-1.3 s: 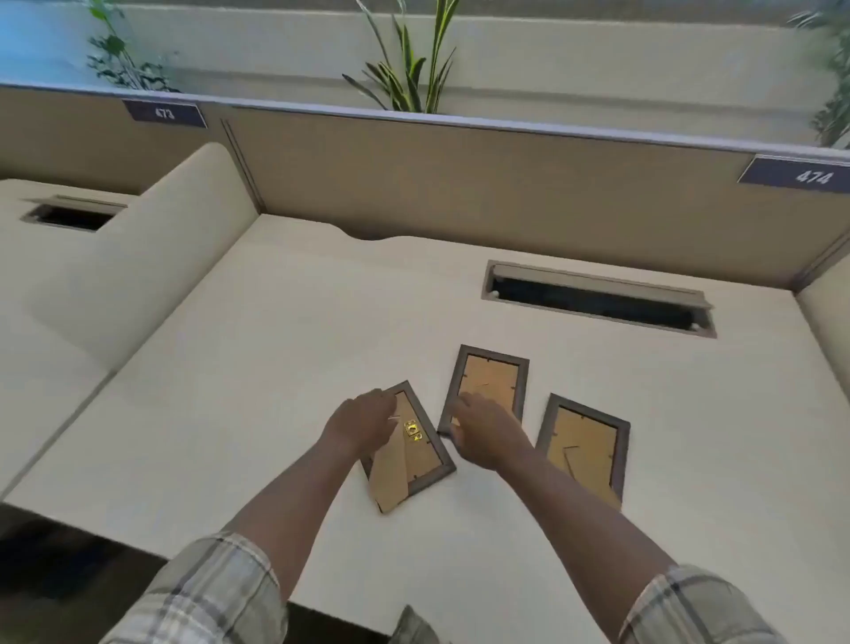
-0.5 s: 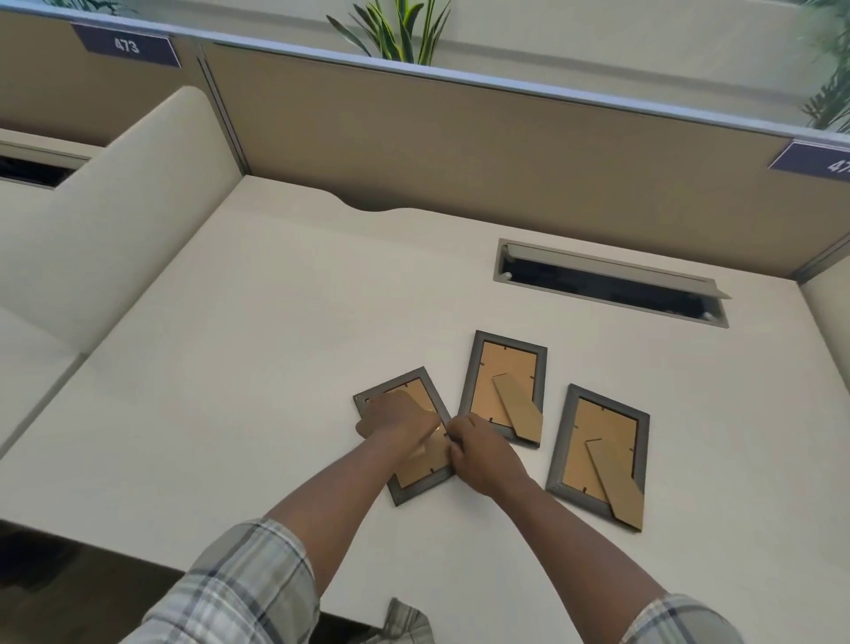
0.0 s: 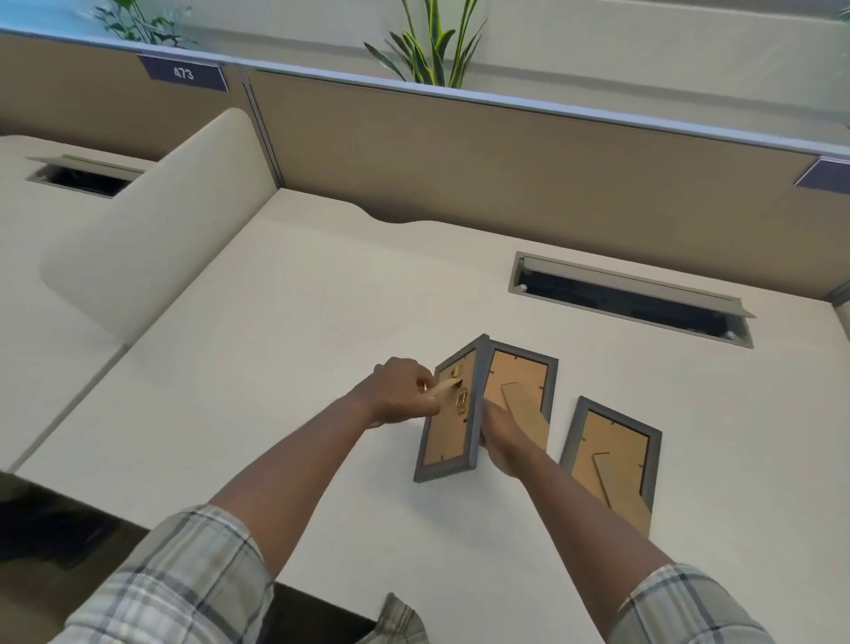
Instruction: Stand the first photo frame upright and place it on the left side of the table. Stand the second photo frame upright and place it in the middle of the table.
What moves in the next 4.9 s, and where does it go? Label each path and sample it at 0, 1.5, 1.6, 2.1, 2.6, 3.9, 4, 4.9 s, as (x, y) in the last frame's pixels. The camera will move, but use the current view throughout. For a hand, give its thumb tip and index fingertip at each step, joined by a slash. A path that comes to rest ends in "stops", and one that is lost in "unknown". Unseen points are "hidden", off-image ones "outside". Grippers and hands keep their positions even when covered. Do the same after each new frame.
black photo frame with flower pot picture: (454, 408) (400, 382) stops
black photo frame with birthday picture: (518, 396) (518, 396) (518, 396) (515, 395) (509, 399) (552, 389) (548, 388) (533, 393)
left hand: (436, 403)/(424, 410) (346, 373)/(361, 383) (335, 388)/(342, 400) (512, 414)/(509, 417) (541, 400)/(514, 393) (510, 371)/(530, 376) (504, 365)/(528, 373) (512, 440)/(501, 440)
right hand: (467, 389)/(449, 401) (434, 393)/(441, 373) (459, 396)/(463, 379) (533, 430)/(542, 410) (557, 428)/(559, 415) (583, 397)/(581, 391) (577, 397)/(575, 387) (632, 446)/(618, 433)

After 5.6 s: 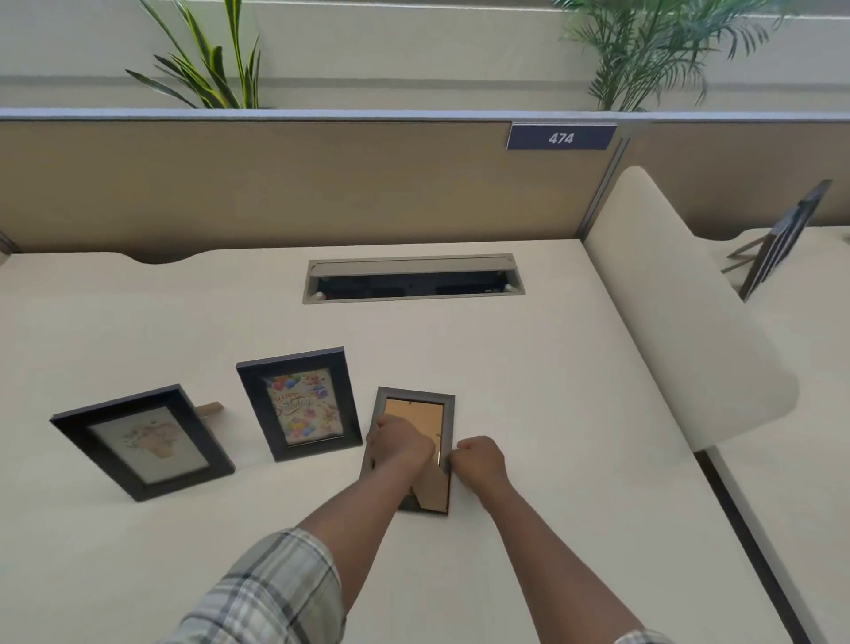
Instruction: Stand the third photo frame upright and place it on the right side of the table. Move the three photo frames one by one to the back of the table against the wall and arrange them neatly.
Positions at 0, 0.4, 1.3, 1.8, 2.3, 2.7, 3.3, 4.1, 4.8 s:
black photo frame with flower pot picture: (147, 442) (147, 442) (147, 442) (147, 442) (147, 442) (147, 442) (147, 442) (110, 385) (65, 295)
brown photo frame with colorful balls picture: (409, 449) (421, 460) (461, 424) (451, 415) (456, 409) stops
left hand: (423, 450)/(387, 431) (427, 444)/(414, 441) (410, 420)/(428, 420) (402, 388)/(428, 396) (399, 380)/(426, 402) (363, 458)/(374, 469) (91, 487)/(66, 475) (89, 408)/(100, 372) (35, 301)/(41, 283)
right hand: (455, 472)/(468, 460) (471, 452)/(456, 460) (484, 404)/(480, 405) (479, 413)/(478, 398) (485, 411)/(491, 397) (447, 460)/(450, 477) (191, 465)/(204, 435) (149, 376)/(142, 363) (96, 287)/(103, 279)

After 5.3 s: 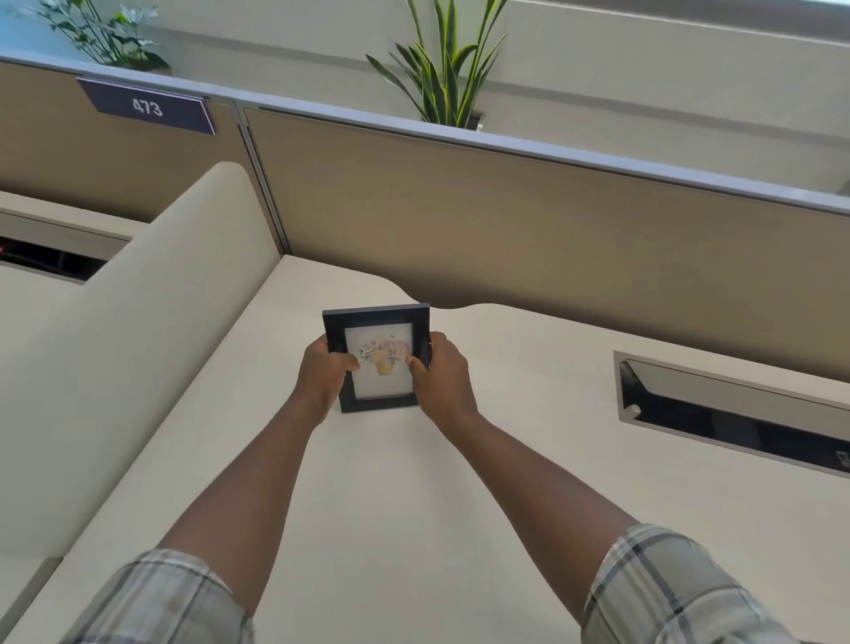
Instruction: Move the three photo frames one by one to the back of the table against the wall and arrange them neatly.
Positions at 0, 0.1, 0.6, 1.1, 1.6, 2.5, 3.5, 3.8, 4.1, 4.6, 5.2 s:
black photo frame with birthday picture: outside outside outside outside outside outside (494, 345) (491, 345) (483, 343) stops
left hand: (358, 365)/(358, 336) (357, 366)/(357, 337) (356, 373)/(351, 340) (332, 421)/(323, 413) outside outside/(674, 583) (482, 381)/(457, 351) (475, 401)/(448, 373) (472, 413)/(432, 382) (472, 418)/(428, 383) (480, 425)/(431, 389)
right hand: (412, 355)/(420, 344) (408, 356)/(416, 344) (405, 354)/(413, 343) (432, 394)/(443, 378) outside outside/(789, 636) (519, 348)/(527, 340) (518, 358)/(533, 339) (513, 370)/(519, 358) (506, 368)/(513, 358) (511, 375)/(529, 353)

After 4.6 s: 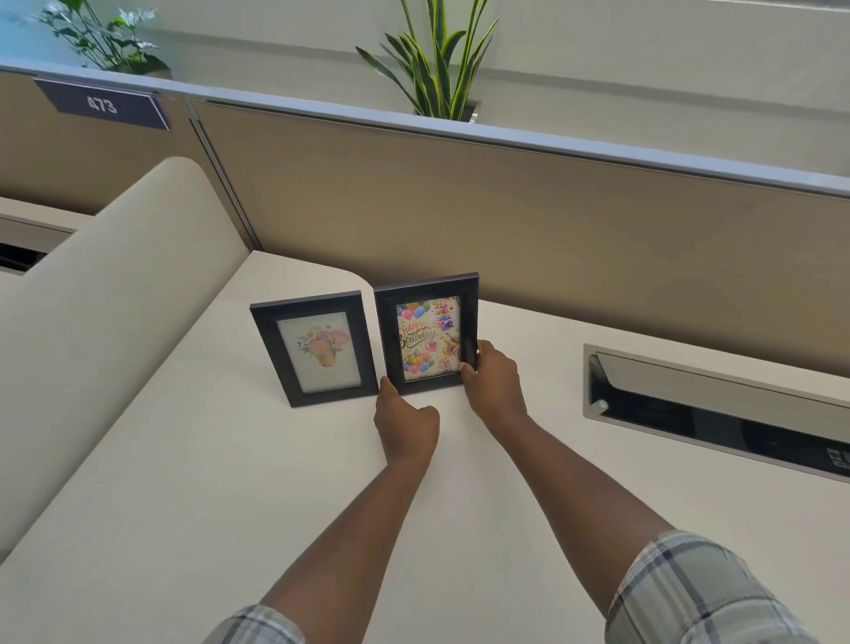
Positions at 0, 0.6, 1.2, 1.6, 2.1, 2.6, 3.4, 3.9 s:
brown photo frame with colorful balls picture: outside outside outside outside outside (668, 472) (539, 330) (537, 326)
left hand: (423, 414)/(381, 377) (430, 421)/(382, 384) outside outside outside (621, 520)/(612, 490) (524, 386)/(499, 354) (526, 407)/(485, 368)
right hand: (461, 362)/(470, 351) (465, 369)/(487, 347) outside outside outside (729, 490)/(735, 470) (573, 328)/(581, 321) (565, 346)/(575, 336)

